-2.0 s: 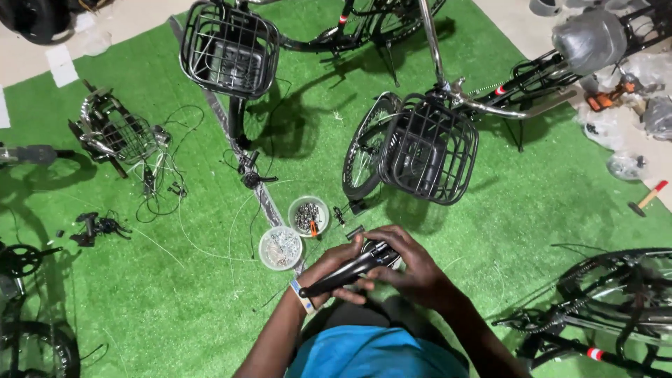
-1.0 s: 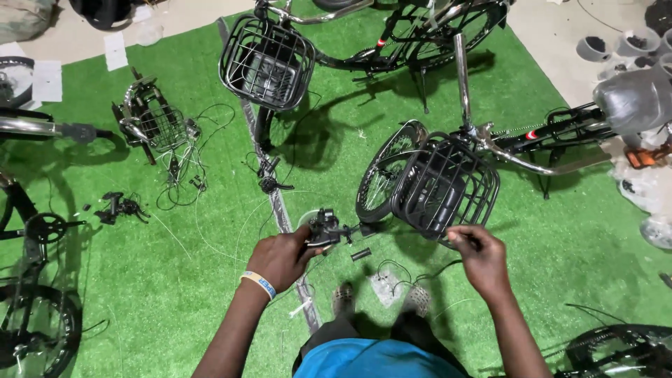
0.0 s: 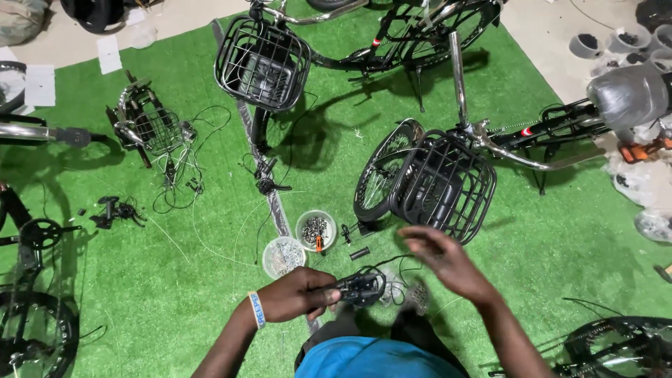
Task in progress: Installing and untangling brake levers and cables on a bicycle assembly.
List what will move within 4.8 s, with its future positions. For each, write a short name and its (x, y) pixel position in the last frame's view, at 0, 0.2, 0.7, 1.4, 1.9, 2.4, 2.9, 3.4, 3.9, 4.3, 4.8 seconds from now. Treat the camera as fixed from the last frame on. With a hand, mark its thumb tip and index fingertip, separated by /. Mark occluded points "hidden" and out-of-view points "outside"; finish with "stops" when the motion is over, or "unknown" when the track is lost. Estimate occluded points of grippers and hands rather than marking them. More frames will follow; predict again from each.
black brake lever with cable: (355, 288) (352, 263) (367, 269) (301, 197) (70, 161) (223, 212) (338, 251) (333, 236) (114, 225) (53, 232) (74, 247)
left hand: (339, 293)/(329, 309) (339, 274)/(322, 282) (340, 279)/(347, 282) (282, 215)/(278, 213) (75, 187)/(66, 197) (59, 232)/(54, 234) (345, 262)/(348, 264) (338, 239)/(342, 247) (131, 238)/(133, 246) (78, 249)/(65, 253) (104, 262)/(107, 261)
right hand: (415, 249)/(407, 235) (374, 264)/(366, 254) (361, 272)/(355, 264) (370, 234)/(372, 217) (481, 240)/(484, 238) (490, 251)/(495, 255) (370, 239)/(367, 237) (391, 237)/(387, 231) (598, 214)/(600, 214) (577, 212)/(582, 228) (550, 244)/(552, 245)

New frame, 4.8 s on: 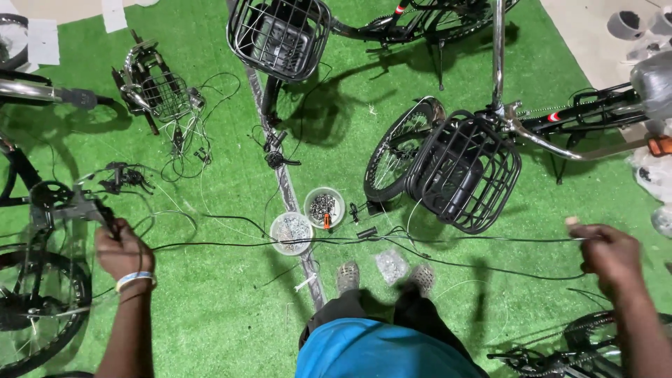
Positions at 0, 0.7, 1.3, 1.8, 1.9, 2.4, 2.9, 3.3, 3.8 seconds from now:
black brake lever with cable: (89, 208) (220, 202) (402, 232) (232, 167) (234, 167) (93, 215) (55, 265) (252, 249) (358, 236)
left hand: (119, 225)/(122, 224) (233, 212)/(246, 213) (412, 255)/(412, 250) (258, 190)/(258, 192) (245, 190)/(259, 197) (120, 223)/(124, 228) (81, 274)/(69, 274) (261, 264)/(263, 262) (373, 259)/(385, 253)
right hand: (577, 233)/(578, 234) (502, 231)/(504, 238) (439, 214)/(455, 149) (405, 271)/(391, 263) (410, 258)/(401, 252) (523, 225)/(506, 226) (631, 265)/(618, 259) (444, 276)/(451, 255) (366, 238)/(368, 222)

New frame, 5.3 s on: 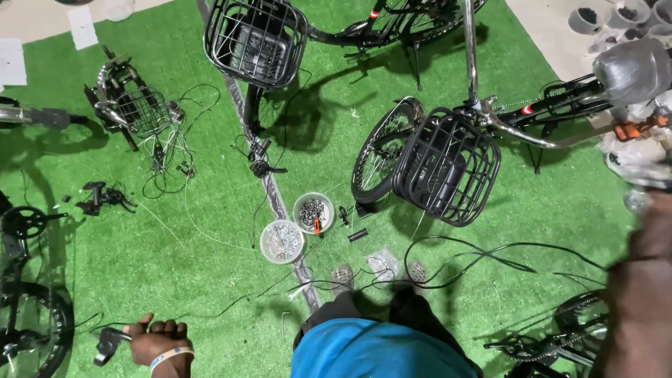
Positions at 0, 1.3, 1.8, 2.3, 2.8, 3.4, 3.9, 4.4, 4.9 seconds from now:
black brake lever with cable: (113, 340) (424, 211) (354, 182) (390, 151) (411, 141) (412, 132) (451, 124) (416, 88) (430, 57)
black brake lever with cable: (651, 184) (481, 257) (640, 179) (622, 147) (621, 141) (532, 150) stops
left hand: (137, 327)/(146, 317) (435, 226)/(442, 218) (355, 189)/(356, 197) (395, 160)/(394, 158) (410, 145)/(408, 149) (435, 131)/(419, 136) (457, 132)/(447, 128) (418, 99)/(412, 87) (424, 61)/(421, 56)
right hand: (625, 237)/(624, 225) (464, 264)/(460, 260) (627, 179)/(627, 183) (605, 148)/(611, 149) (605, 150)/(608, 150) (500, 186)/(502, 188) (468, 127)/(461, 116) (430, 108)/(428, 98) (445, 58)/(451, 37)

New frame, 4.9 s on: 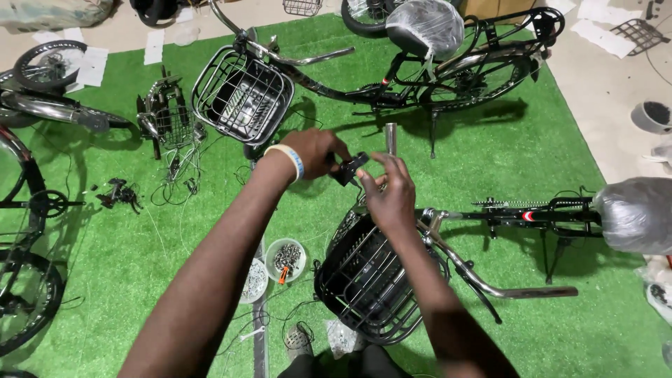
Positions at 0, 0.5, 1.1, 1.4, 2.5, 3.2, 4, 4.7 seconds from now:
black brake lever with cable: (348, 169) (366, 118) (371, 121) (368, 141) (391, 195) hidden hidden hidden
black brake lever with cable: (255, 202) (255, 202) (255, 202) (255, 202) (255, 202) (255, 202) (260, 201) (196, 205)
black bicycle with basket and wrapped seat: (472, 216) (472, 216) (472, 216) (472, 216) (490, 224) (443, 233) (406, 240) (406, 240)
left hand: (340, 171)/(346, 163) (357, 114)/(361, 97) (383, 127)/(383, 127) (375, 145)/(374, 142) (242, 249)/(244, 242) (208, 145)/(205, 110) (227, 201)/(227, 194) (195, 201)/(201, 203)
right hand: (360, 175)/(371, 155) (381, 117)/(375, 106) (388, 131)/(384, 122) (396, 134)/(384, 125) (411, 195)/(420, 195) unknown

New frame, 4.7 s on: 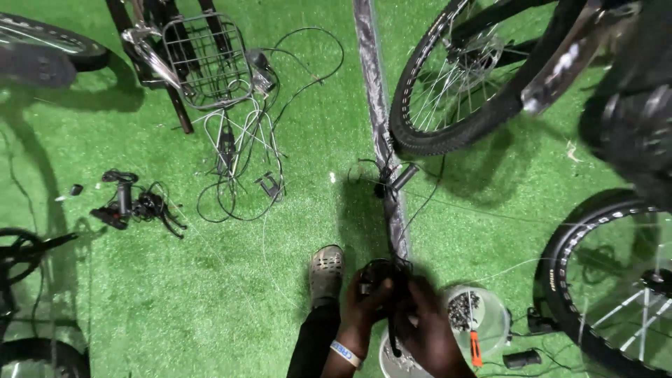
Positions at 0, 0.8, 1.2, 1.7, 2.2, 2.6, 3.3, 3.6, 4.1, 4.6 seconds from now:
black brake lever with cable: (386, 289) outside (326, 232) hidden hidden hidden hidden hidden hidden hidden
left hand: (386, 282)/(382, 272) outside (222, 320)/(211, 252) unknown

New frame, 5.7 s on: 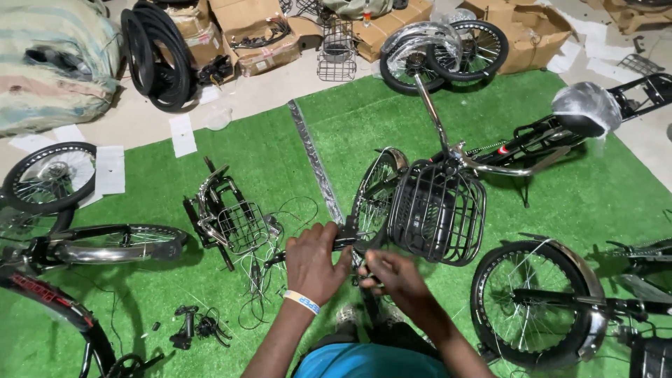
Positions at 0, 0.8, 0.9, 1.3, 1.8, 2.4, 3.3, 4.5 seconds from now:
black brake lever with cable: (341, 244) (324, 263) (307, 272) (288, 253) (269, 232) (356, 90) (392, 74) (451, 252)
black brake lever with cable: (368, 278) (399, 252) (423, 241) (613, 167) (405, 100) (403, 75) (401, 71) (433, 125)
left hand: (350, 249)/(336, 233) (313, 289)/(314, 272) (302, 294)/(298, 278) (233, 318)/(232, 316) (276, 242)/(277, 246) (378, 90)/(374, 106) (411, 84)/(398, 87) (446, 246)/(457, 270)
right hand: (370, 255)/(362, 264) (416, 236)/(403, 241) (432, 225)/(423, 230) (608, 152)/(591, 154) (417, 104)/(403, 107) (410, 85)/(396, 84) (425, 119)/(436, 110) (452, 250)/(446, 225)

